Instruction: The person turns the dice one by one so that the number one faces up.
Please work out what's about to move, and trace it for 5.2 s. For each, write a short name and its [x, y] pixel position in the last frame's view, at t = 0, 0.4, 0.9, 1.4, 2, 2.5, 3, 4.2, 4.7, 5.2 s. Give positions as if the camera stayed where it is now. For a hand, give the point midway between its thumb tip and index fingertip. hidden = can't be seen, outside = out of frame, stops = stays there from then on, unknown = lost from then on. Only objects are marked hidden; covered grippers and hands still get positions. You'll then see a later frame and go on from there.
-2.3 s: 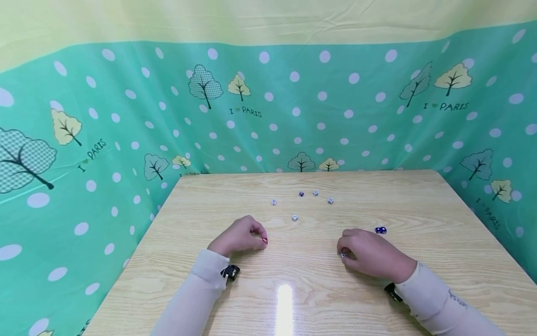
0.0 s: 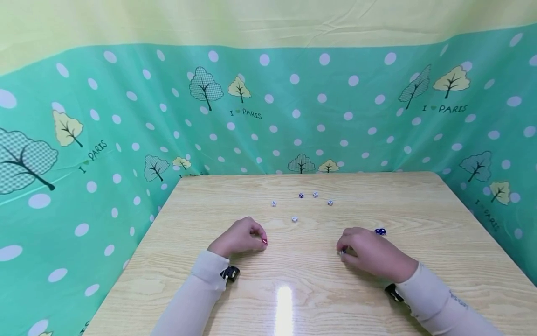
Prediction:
small white die: [341, 252] [341, 253] [341, 254] [343, 255] [342, 255] [339, 254] [339, 256] [341, 256] [361, 233] [380, 227]
right hand: [338, 258] [339, 257] [341, 258] [338, 259] [340, 260] [338, 259] [338, 260] [340, 260] [360, 238] [380, 231]

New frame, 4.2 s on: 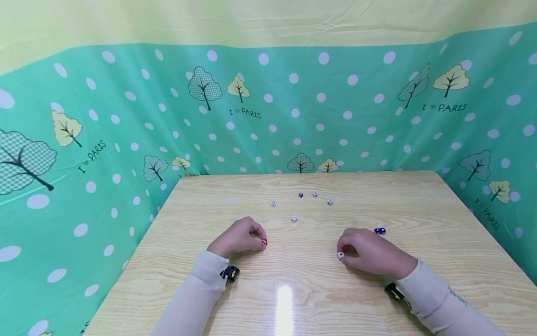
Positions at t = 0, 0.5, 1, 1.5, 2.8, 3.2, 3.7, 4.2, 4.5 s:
small white die: [341, 255] [361, 232] [380, 226] [389, 226] [388, 230] [388, 230] hidden hidden hidden
right hand: [340, 259] [360, 237] [379, 230] [388, 230] [387, 234] [385, 233] [365, 218] [339, 206] [331, 204]

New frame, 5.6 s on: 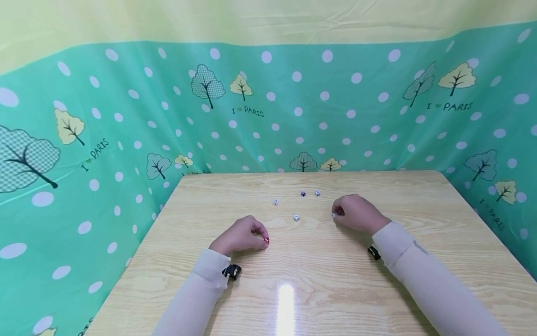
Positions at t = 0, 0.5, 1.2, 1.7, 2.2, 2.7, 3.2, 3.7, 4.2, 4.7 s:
small white die: [334, 215] [334, 242] [332, 261] stops
right hand: [333, 219] [333, 246] [330, 266] stops

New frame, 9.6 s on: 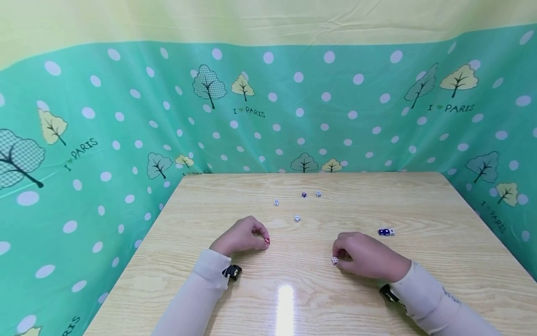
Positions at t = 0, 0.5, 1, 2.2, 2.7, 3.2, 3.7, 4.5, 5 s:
small white die: [335, 259] [337, 257] [337, 258] [335, 257] [336, 256] [334, 255] [338, 256] [339, 255] [361, 233]
right hand: [334, 264] [336, 262] [336, 262] [334, 261] [332, 261] [333, 260] [337, 262] [338, 259] [360, 238]

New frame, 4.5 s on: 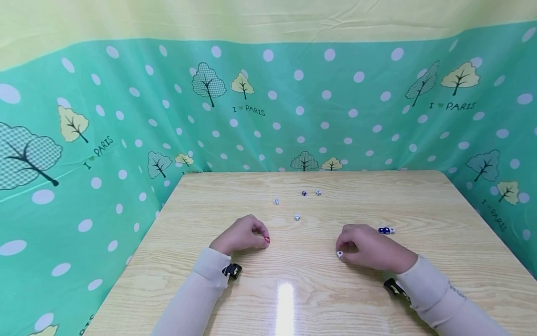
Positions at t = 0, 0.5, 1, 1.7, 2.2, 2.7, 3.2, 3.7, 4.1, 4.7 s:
small white die: [340, 254] [361, 232] [372, 230] [379, 230] stops
right hand: [338, 258] [360, 237] [372, 234] [378, 235] [379, 234] [380, 234] [358, 230] [313, 223] [298, 221] [297, 223]

